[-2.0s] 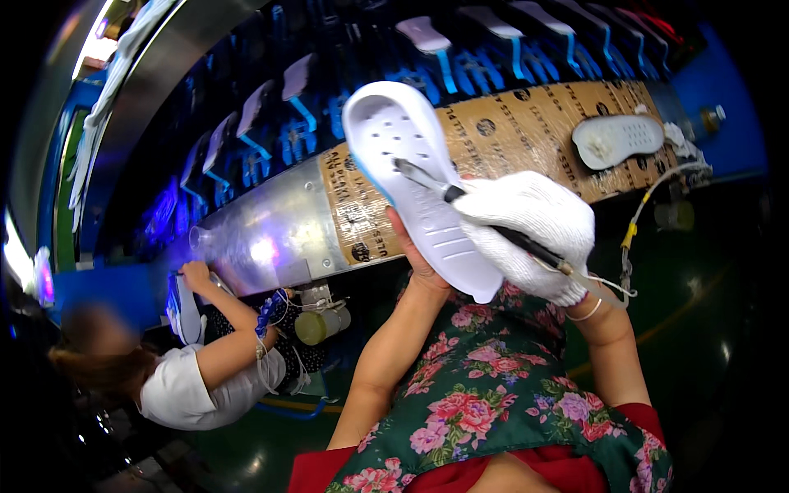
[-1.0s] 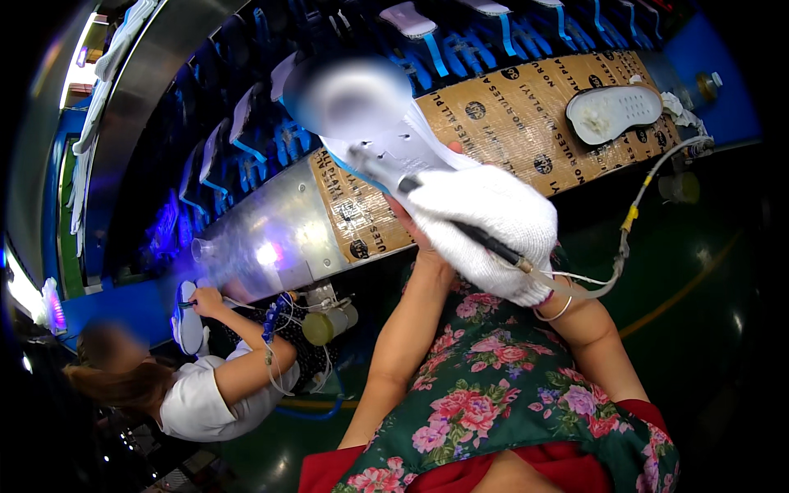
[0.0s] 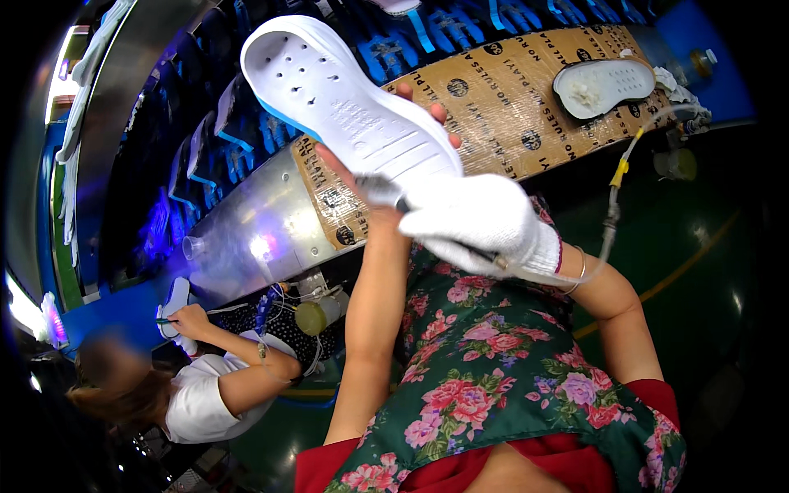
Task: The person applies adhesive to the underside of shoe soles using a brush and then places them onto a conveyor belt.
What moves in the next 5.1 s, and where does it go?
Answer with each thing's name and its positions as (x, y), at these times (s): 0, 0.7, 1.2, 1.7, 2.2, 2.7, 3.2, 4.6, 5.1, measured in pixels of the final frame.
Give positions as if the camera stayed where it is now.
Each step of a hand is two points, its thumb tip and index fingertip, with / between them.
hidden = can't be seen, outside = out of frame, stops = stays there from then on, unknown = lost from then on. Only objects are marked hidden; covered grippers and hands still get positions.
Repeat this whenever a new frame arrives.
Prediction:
glue brush with feed tube: (404, 203) (417, 240) (422, 208) (443, 168) (443, 210) (554, 148) (508, 141) (402, 209) (377, 157)
white sole with blue stripe: (354, 121) (376, 104) (426, 107) (410, 112) (408, 126) (350, 104) hidden hidden hidden
white sole with blue stripe: hidden hidden hidden hidden hidden (112, 17) (112, 17) (434, 241) (407, 210)
left hand: (306, 152)/(380, 80) (291, 117)/(416, 82) (325, 89)/(444, 83) (343, 107)/(427, 91) (353, 148)/(424, 117) (251, 180)/(383, 83) unknown
right hand: (432, 229)/(420, 219) (448, 258)/(432, 247) (446, 248)/(428, 236) (466, 180)/(456, 161) (469, 218)/(456, 202) (568, 152)/(565, 138) (528, 141)/(524, 133) (432, 209)/(415, 192) (409, 195)/(386, 180)

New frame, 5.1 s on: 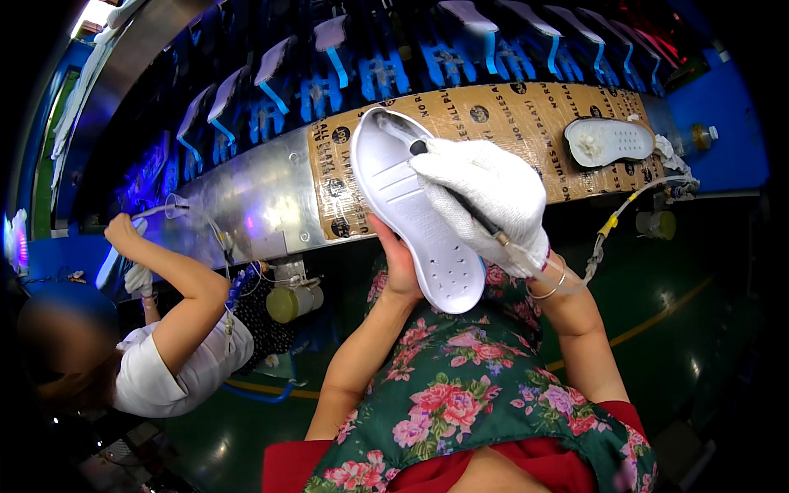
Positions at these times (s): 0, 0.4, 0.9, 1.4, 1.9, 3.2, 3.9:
glue brush with feed tube: (419, 148) (410, 172) (385, 233) (395, 218) (384, 258) (412, 259) (452, 200)
white sole with blue stripe: (415, 212) (406, 216) (373, 191) (333, 170) (322, 161) (431, 174) (420, 193)
left hand: (369, 213)/(423, 174) (355, 216)/(410, 176) (333, 211)/(404, 177) (289, 189)/(388, 164) (263, 181)/(346, 129) (431, 128)/(440, 153) (357, 181)/(418, 163)
right hand: (437, 191)/(424, 170) (426, 215)/(414, 192) (410, 261)/(394, 240) (409, 254)/(398, 240) (407, 276)/(397, 264) (439, 270)/(427, 259) (470, 226)/(464, 210)

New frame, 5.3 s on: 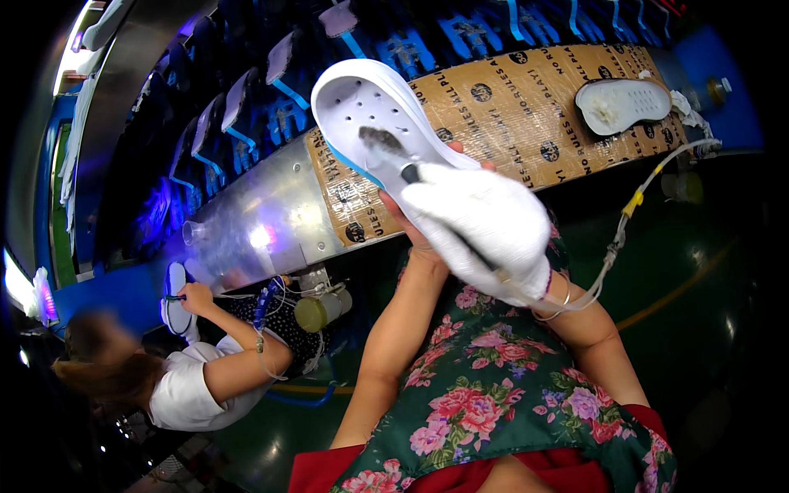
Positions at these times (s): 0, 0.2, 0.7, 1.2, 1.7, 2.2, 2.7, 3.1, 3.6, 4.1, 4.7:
glue brush with feed tube: (412, 174) (407, 194) (405, 220) (427, 211) (421, 267) (421, 236) (428, 189) (416, 213) (430, 189) (460, 160) (539, 110)
white sole with blue stripe: (401, 148) (382, 153) (364, 145) (365, 132) (385, 136) (412, 135) (398, 145) (393, 171) (304, 217) (301, 232) (301, 232)
left hand: (363, 197)/(443, 141) (347, 192)/(425, 131) (321, 186)/(398, 117) (311, 176)/(409, 113) (303, 153)/(431, 130) (309, 135)/(449, 125) (335, 153)/(408, 125) (339, 184)/(392, 153) (277, 254)/(305, 210) (278, 185)/(274, 160) (99, 229)/(77, 235)
right hand: (427, 221)/(415, 194) (426, 227)/(414, 205) (428, 252)/(415, 231) (448, 249)/(434, 237) (448, 288)/(430, 281) (441, 277)/(426, 267) (451, 204)/(441, 189) (434, 219)/(415, 212) (444, 200)/(438, 188) (475, 161)/(472, 150) (554, 115)/(549, 102)

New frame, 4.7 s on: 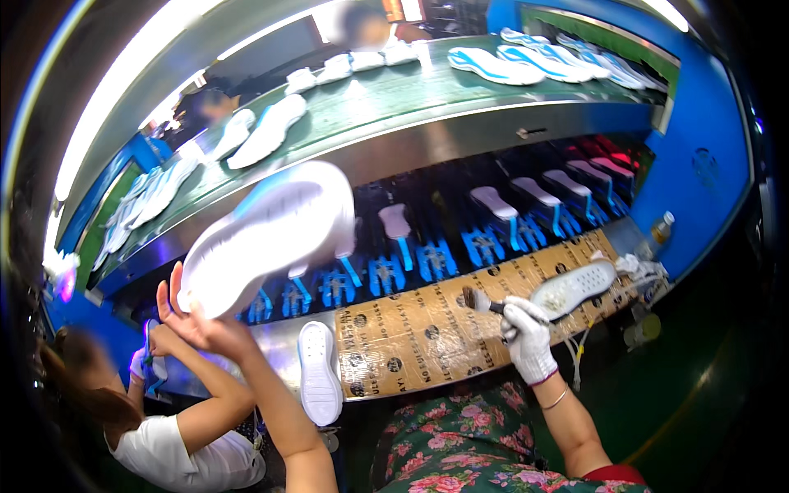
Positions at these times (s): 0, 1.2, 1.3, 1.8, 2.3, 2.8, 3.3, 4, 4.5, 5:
glue brush with feed tube: (498, 308) (412, 329) (401, 347) (391, 373) (395, 375) (397, 388) (399, 401) (402, 404) (443, 347) (434, 364)
white sole with blue stripe: (269, 234) (415, 372) (414, 373) (390, 365) (373, 344) (364, 336) (367, 327) (433, 343) (412, 334) (413, 357)
left hand: (193, 293)/(169, 281) (375, 371)/(420, 346) (380, 372)/(424, 349) (366, 374)/(405, 351) (332, 353)/(407, 342) (317, 345)/(387, 332) (319, 327)/(387, 316) (414, 311)/(443, 326) (394, 323)/(432, 320) (362, 350)/(406, 333)
right hand: (508, 310)/(506, 301) (421, 360)/(413, 345) (412, 377)/(399, 361) (412, 393)/(398, 382) (407, 398)/(393, 387) (413, 408)/(402, 397) (412, 419)/(403, 409) (415, 419)/(408, 414) (455, 357)/(452, 344) (445, 383)/(439, 371)

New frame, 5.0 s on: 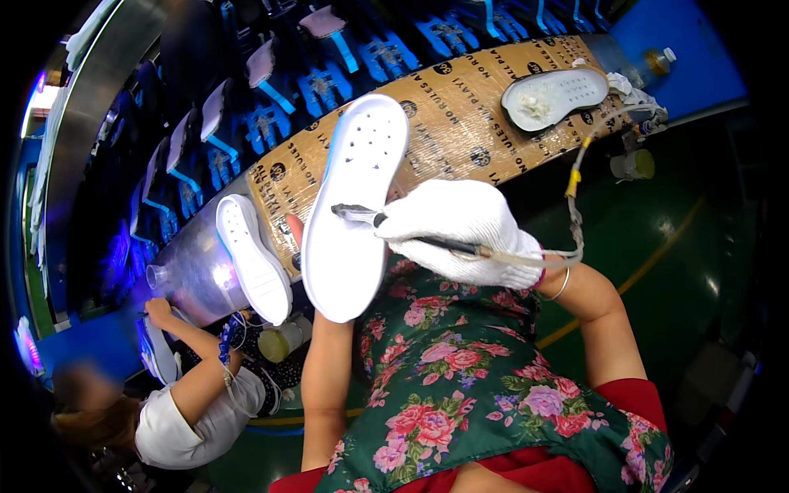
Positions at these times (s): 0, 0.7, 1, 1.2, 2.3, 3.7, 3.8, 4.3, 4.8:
glue brush with feed tube: (381, 221) (327, 172) (332, 183) (318, 207) (358, 212) (371, 294) (376, 261) (383, 259) (398, 213)
white sole with blue stripe: (354, 207) hidden hidden hidden (307, 164) (355, 152) (355, 148) (353, 144) (372, 175)
right hand: (405, 247)/(391, 232) (354, 222)/(326, 197) (346, 221)/(334, 196) (350, 233)/(333, 211) (384, 245)/(367, 231) (398, 317)/(377, 310) (401, 295)/(383, 286) (407, 272)/(399, 254) (420, 236)/(407, 231)

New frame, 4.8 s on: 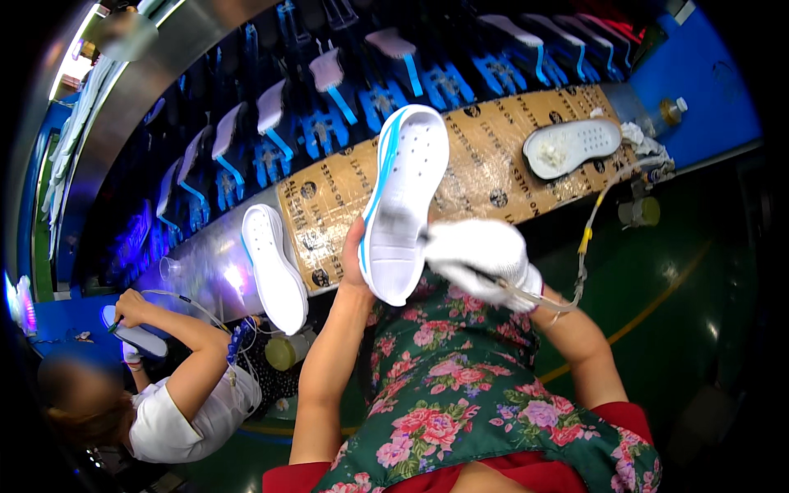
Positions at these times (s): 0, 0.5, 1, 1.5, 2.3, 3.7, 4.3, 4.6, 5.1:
glue brush with feed tube: (425, 238) (509, 211) (520, 203) (476, 208) (487, 172) (376, 194) (365, 219) (364, 237) (350, 275)
white sole with blue stripe: (402, 203) (384, 178) (341, 102) outside outside hidden hidden hidden hidden
white sole with blue stripe: hidden hidden outside outside (228, 177) (396, 239) (356, 236) (335, 223) (308, 203)
left hand: (349, 219)/(409, 201) (331, 241)/(386, 184) (175, 241)/(380, 25) outside (149, 199)/(142, 183) (344, 242)/(396, 204) (306, 243)/(352, 198) (279, 239)/(357, 193) (252, 229)/(326, 175)
right hand: (442, 261)/(432, 254) (524, 214)/(522, 201) (532, 206)/(530, 197) (490, 207)/(485, 199) (508, 173)/(497, 159) (395, 233)/(376, 217) (387, 253)/(372, 242) (383, 269)/(369, 256) (371, 297)/(356, 287)

